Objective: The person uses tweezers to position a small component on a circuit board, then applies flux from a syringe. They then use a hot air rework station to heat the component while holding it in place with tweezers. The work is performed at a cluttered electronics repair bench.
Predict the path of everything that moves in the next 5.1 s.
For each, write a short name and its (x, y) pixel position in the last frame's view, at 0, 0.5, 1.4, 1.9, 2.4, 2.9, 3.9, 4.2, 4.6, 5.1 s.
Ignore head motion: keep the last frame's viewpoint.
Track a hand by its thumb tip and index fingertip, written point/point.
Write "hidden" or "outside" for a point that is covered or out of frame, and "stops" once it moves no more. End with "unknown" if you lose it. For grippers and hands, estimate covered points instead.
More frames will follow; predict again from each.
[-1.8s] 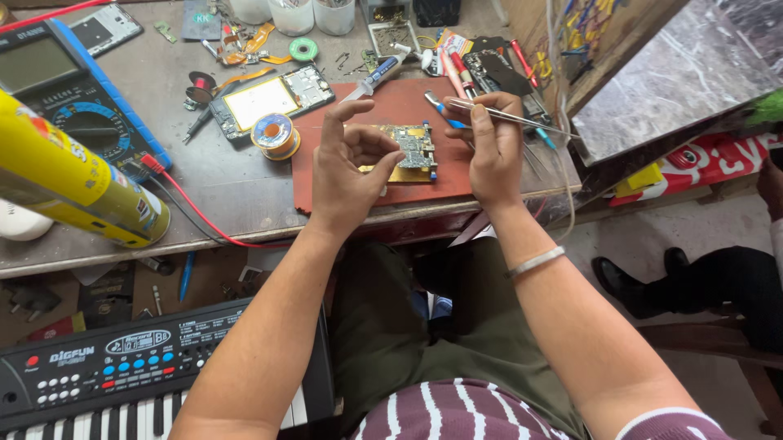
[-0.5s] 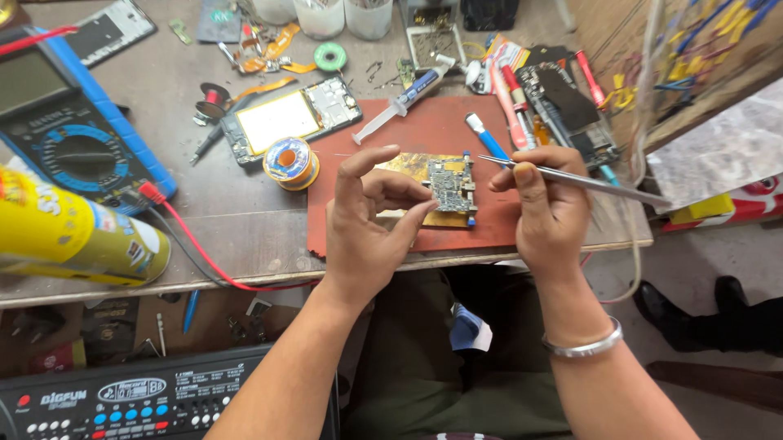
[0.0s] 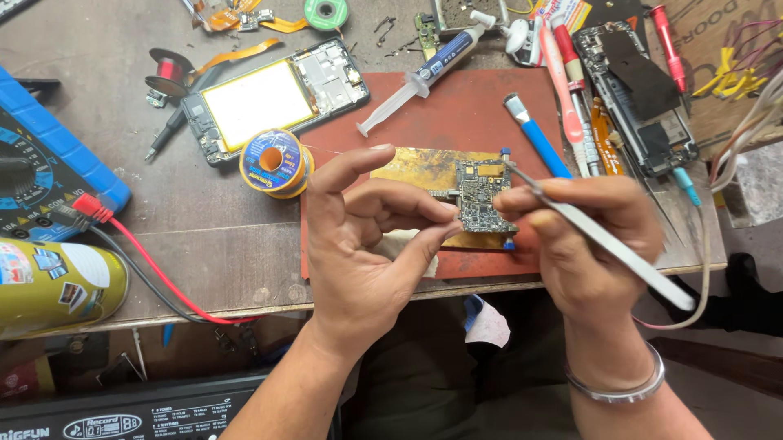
metal tweezers: (597, 233) (595, 233) (593, 235) (591, 236) (601, 248) (609, 232) (600, 241) (599, 244) (594, 254) (590, 258)
tiny electronic component: (458, 219) (461, 222) (462, 221) (463, 221) (481, 196) (492, 191) (488, 194) (485, 196) (483, 204) (478, 212)
left hand: (447, 228)/(384, 154) (441, 228)/(363, 148) unknown
right hand: (549, 218)/(556, 199) (542, 236)/(533, 217) (540, 230)/(534, 223) (533, 231)/(535, 225) (527, 227)/(541, 207) (541, 219)/(547, 209) (533, 225)/(545, 205) (530, 225)/(541, 205) (527, 238)/(543, 215) (520, 246)/(541, 223)

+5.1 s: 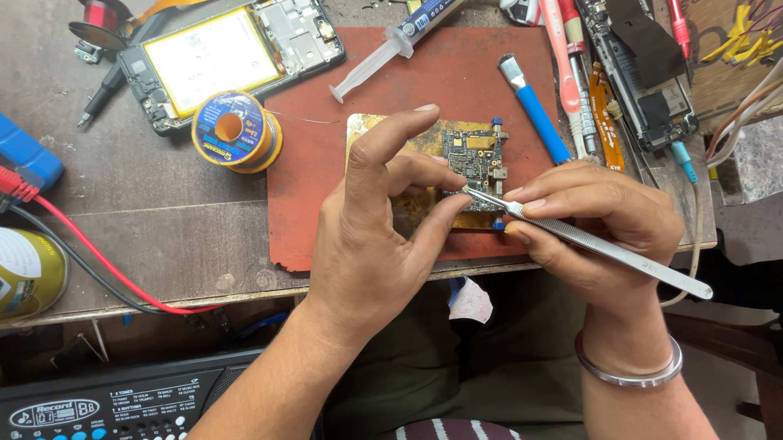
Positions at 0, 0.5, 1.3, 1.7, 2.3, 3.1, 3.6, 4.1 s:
metal tweezers: (585, 240) (607, 236) (603, 227) (596, 238) (606, 235) (607, 234) (611, 234) (613, 202)
tiny electronic component: (466, 189) (471, 190) (464, 194) (465, 196) (467, 199) (468, 199) (470, 205) (467, 199)
left hand: (465, 196)/(420, 112) (462, 195)/(409, 105) (457, 202)/(386, 114) (460, 206)/(392, 116) (467, 207)/(408, 131) (463, 208)/(413, 137) (465, 213)/(402, 134) (456, 210)/(401, 132)
right hand: (511, 226)/(534, 202) (541, 223)/(560, 197) (522, 205)/(548, 186) (511, 216)/(536, 198) (509, 216)/(533, 199) (511, 211)/(534, 197) (527, 218)/(541, 204) (571, 202)/(547, 179)

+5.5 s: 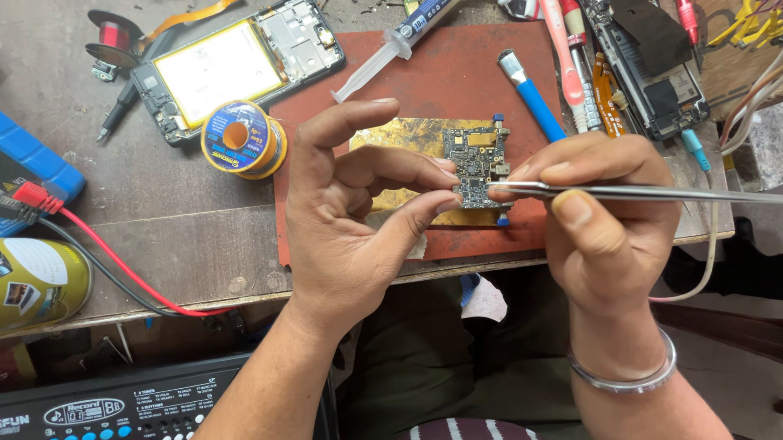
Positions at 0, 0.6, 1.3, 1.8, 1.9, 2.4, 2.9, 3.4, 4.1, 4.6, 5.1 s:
metal tweezers: (636, 192) (621, 190) (619, 188) (623, 190) (623, 186) (614, 151) (631, 156) (625, 153) stops
tiny electronic component: (458, 189) (467, 193) (466, 194) (471, 192) (477, 186) (485, 152) (481, 165) stops
left hand: (445, 197)/(385, 117) (456, 205)/(397, 126) (456, 206)/(399, 128) (459, 205)/(401, 125) (461, 206)/(401, 125) (459, 194)/(401, 114) (452, 190)/(390, 95) (455, 191)/(393, 96) (455, 190)/(393, 97) (455, 191)/(397, 98) (459, 197)/(423, 104)
right hand: (567, 197)/(562, 181) (550, 197)/(543, 182) (544, 199)/(538, 184) (549, 194)/(541, 186) (553, 190)/(545, 183) (556, 154)/(554, 148) (536, 163)/(535, 158) (532, 164)/(527, 150) stops

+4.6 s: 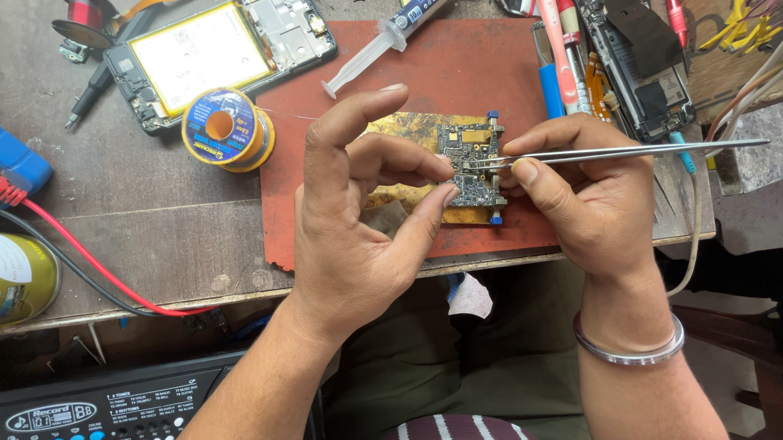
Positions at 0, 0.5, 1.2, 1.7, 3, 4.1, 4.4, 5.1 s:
left hand: (449, 189)/(393, 91) (454, 195)/(422, 98) (440, 181)/(419, 112) (442, 186)/(420, 102) stops
right hand: (522, 164)/(519, 148) (521, 163)/(518, 148) (530, 157)/(525, 147) (524, 160)/(518, 152) (517, 164)/(514, 153) (522, 166)/(519, 164) (524, 164)/(522, 155) (522, 162)/(519, 154)

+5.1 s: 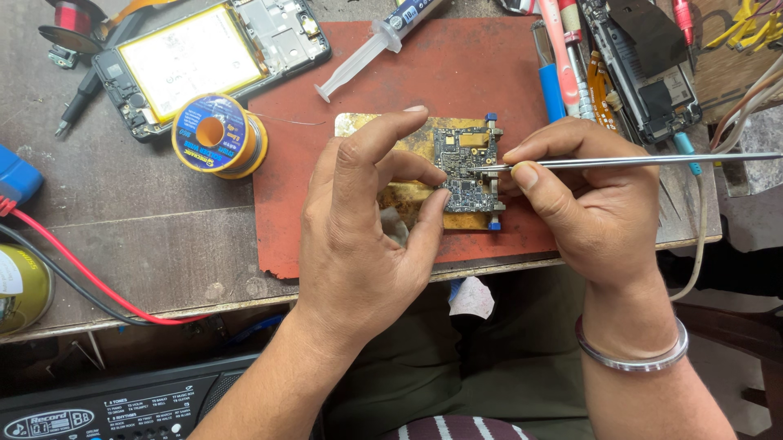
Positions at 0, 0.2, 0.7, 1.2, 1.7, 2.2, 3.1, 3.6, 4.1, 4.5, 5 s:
metal tweezers: (624, 161) (623, 161) (622, 162) (620, 162) (621, 161) (623, 161) (622, 161) (626, 160) (628, 163) (632, 184) (554, 265)
left hand: (441, 193)/(416, 109) (439, 193)/(418, 112) (442, 192)/(417, 110) (441, 191)/(416, 109) (439, 191)/(419, 110) (442, 193)/(419, 108) (442, 193)/(418, 110) (439, 193)/(418, 112) (439, 193)/(417, 115) (440, 195)/(430, 128) (466, 243)/(496, 219)
right hand: (521, 165)/(518, 157) (520, 166)/(518, 164) (521, 166)/(518, 164) (521, 169)/(518, 164) (522, 166)/(520, 164) (521, 167)/(519, 164) (520, 165)/(518, 163) (526, 162)/(525, 159) (528, 164)/(530, 159) (542, 167)/(561, 144) (477, 235)/(502, 226)

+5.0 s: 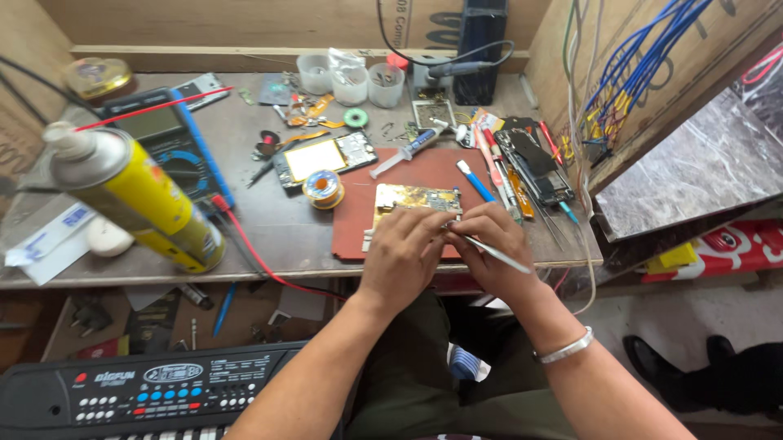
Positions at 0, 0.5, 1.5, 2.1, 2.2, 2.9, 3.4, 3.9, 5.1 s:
metal tweezers: (489, 249) (376, 216) (352, 219) (366, 222) stops
flux syringe with blue label: (406, 153) (406, 153) (527, 152) (529, 176) (532, 177) stops
left hand: (443, 238)/(452, 214) (399, 208)/(404, 197) (384, 212)/(401, 208) (401, 213)/(414, 211) stops
right hand: (449, 235)/(460, 227) (437, 171)/(426, 153) (541, 152)/(569, 120) (516, 182)/(606, 154) (519, 179)/(611, 155) (517, 190)/(608, 162) stops

